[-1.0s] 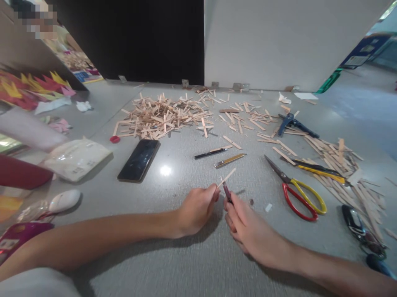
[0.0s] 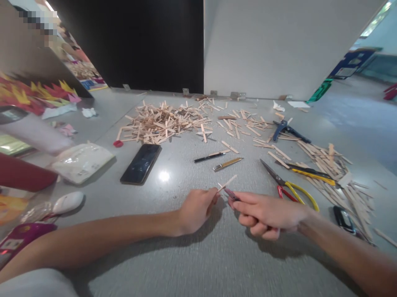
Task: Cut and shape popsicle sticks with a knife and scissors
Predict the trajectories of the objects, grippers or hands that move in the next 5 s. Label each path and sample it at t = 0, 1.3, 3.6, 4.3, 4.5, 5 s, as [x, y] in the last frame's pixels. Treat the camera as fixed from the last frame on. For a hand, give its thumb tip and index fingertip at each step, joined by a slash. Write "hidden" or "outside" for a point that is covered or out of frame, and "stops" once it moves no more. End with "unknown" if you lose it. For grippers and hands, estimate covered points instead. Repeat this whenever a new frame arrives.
notched wooden popsicle stick: [227, 183] [228, 194] [229, 168] [251, 146] [268, 176] [283, 208]
maroon craft knife: [234, 196] [242, 196] [245, 191] stops
scissors with red and yellow handles: [287, 186] [287, 186] [302, 178] [296, 238] [283, 244] [286, 245]
left hand: [216, 198]/[212, 207] [233, 212]/[227, 184] [222, 165]/[221, 169] [240, 153]/[237, 184] [258, 179]/[249, 208] [270, 209]/[249, 237]
right hand: [223, 205]/[225, 212] [239, 198]/[243, 210] [286, 185]/[298, 191] [307, 266]/[259, 246] [280, 276]/[243, 237] [263, 260]/[251, 244]

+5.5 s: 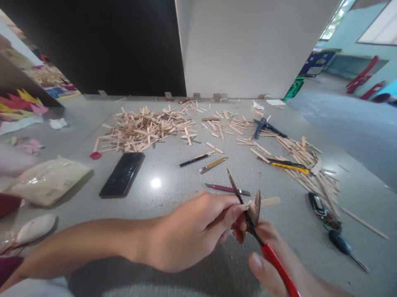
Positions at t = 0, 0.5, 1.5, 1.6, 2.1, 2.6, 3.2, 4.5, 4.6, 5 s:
notched wooden popsicle stick: [257, 205] [255, 205] [252, 202] [252, 203] [252, 204] [250, 204] [248, 204] [254, 203] stops
left hand: [244, 206]/[233, 236] [241, 208]/[231, 241] [241, 207]/[224, 236] [238, 211]/[222, 234] [242, 211]/[226, 243] [239, 211]/[226, 243] [236, 210]/[227, 242] [243, 205]/[236, 241] stops
right hand: [242, 259]/[232, 236] [243, 246]/[229, 239] [246, 242]/[233, 244] [251, 245]/[232, 240] [253, 240]/[237, 245] [248, 240]/[242, 254] [245, 237]/[240, 254] [255, 241]/[234, 240] stops

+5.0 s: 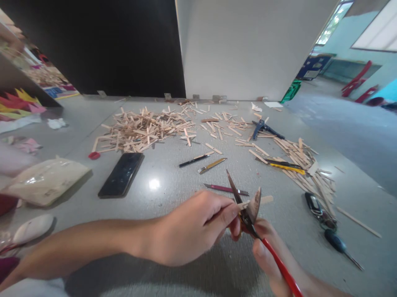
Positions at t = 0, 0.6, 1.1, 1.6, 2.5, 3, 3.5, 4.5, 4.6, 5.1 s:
notched wooden popsicle stick: [252, 202] [252, 203] [250, 205] [250, 204] [248, 205] [247, 203] [246, 186] [238, 175] [238, 175] [232, 167]
left hand: [240, 205]/[233, 239] [240, 205]/[234, 239] [238, 205]/[232, 239] [239, 206]/[232, 240] [245, 213]/[236, 249] [239, 209]/[233, 245] [237, 186]/[226, 219] [229, 181]/[218, 217] [230, 182]/[218, 217] [222, 177]/[216, 204]
right hand: [253, 238]/[230, 239] [256, 239]/[230, 241] [250, 240]/[238, 247] [250, 240]/[240, 245] [247, 239]/[232, 246] [247, 238]/[243, 256] [262, 244]/[231, 238] [238, 247]/[247, 254] [238, 246]/[248, 254] [235, 230]/[260, 255]

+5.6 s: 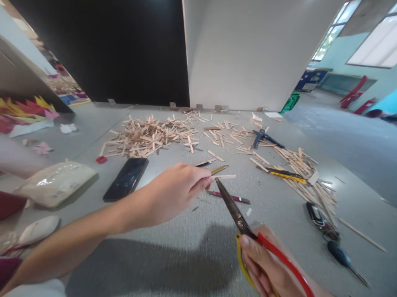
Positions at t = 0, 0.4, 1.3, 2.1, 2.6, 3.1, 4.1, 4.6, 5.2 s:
notched wooden popsicle stick: [220, 177] [215, 158] [219, 159] [231, 177] [231, 179] [228, 176] [215, 149] [216, 147] [232, 178]
scissors with red and yellow handles: [247, 235] [237, 236] [244, 234] [251, 238] [250, 239] [249, 235] [240, 234] [242, 233] [252, 240]
left hand: [209, 177]/[198, 196] [203, 163]/[202, 183] [213, 162]/[206, 187] [223, 180]/[210, 210] [223, 182]/[213, 212] [217, 184]/[209, 211] [210, 162]/[203, 178] [215, 174]/[196, 173] [220, 182]/[215, 211]
right hand: [238, 233]/[255, 273] [234, 213]/[234, 275] [245, 227]/[235, 264] [236, 245]/[260, 263] [234, 248]/[261, 264] [231, 239]/[259, 264] [244, 227]/[241, 269] [245, 229]/[240, 265] [229, 251]/[260, 266]

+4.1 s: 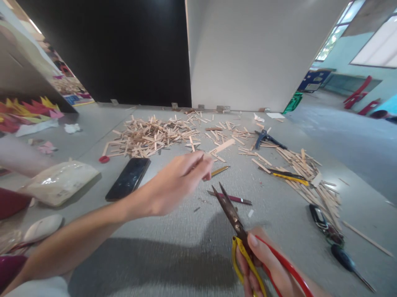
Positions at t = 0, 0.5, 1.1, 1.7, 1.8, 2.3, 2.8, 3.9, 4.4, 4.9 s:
notched wooden popsicle stick: [218, 149] [219, 148] [235, 179] [237, 183] [237, 183] [238, 182] [238, 182] [251, 191] [211, 201] [215, 195]
scissors with red and yellow handles: [243, 235] [244, 235] [254, 242] [254, 241] [254, 241] [253, 240] [253, 241] [258, 245] [246, 251] [250, 255]
left hand: [212, 163]/[205, 179] [217, 175]/[198, 174] [223, 183]/[218, 212] [224, 187]/[220, 213] [225, 187]/[220, 213] [227, 188]/[221, 217] [230, 188]/[223, 217] [238, 196]/[234, 240] [233, 178]/[225, 205] [242, 173]/[224, 195]
right hand: [246, 228]/[243, 271] [247, 231]/[242, 267] [232, 252]/[262, 268] [230, 247]/[265, 266] [231, 244]/[264, 265] [235, 246]/[256, 266] [232, 240]/[261, 264] [242, 239]/[261, 271] [232, 247]/[258, 271] [244, 259]/[263, 296]

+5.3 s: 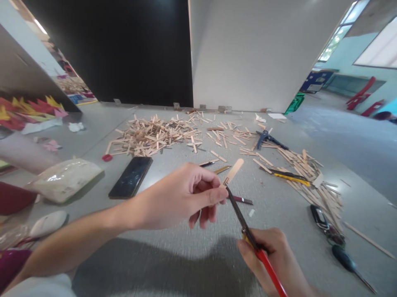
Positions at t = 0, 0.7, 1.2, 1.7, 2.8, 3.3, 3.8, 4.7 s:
notched wooden popsicle stick: [230, 177] [213, 182] [224, 176] [225, 176] [226, 178] [222, 176] [224, 177] [227, 179]
left hand: [235, 195]/[221, 208] [206, 185]/[183, 197] [221, 189]/[205, 208] [223, 193]/[206, 211] [225, 192]/[209, 213] [217, 195]/[210, 208] unknown
right hand: [232, 237]/[258, 266] [245, 241]/[262, 268] [243, 247]/[253, 273] [242, 247]/[259, 274] [235, 242]/[254, 277] [239, 235]/[267, 285] [237, 232]/[265, 277] [241, 237]/[246, 264]

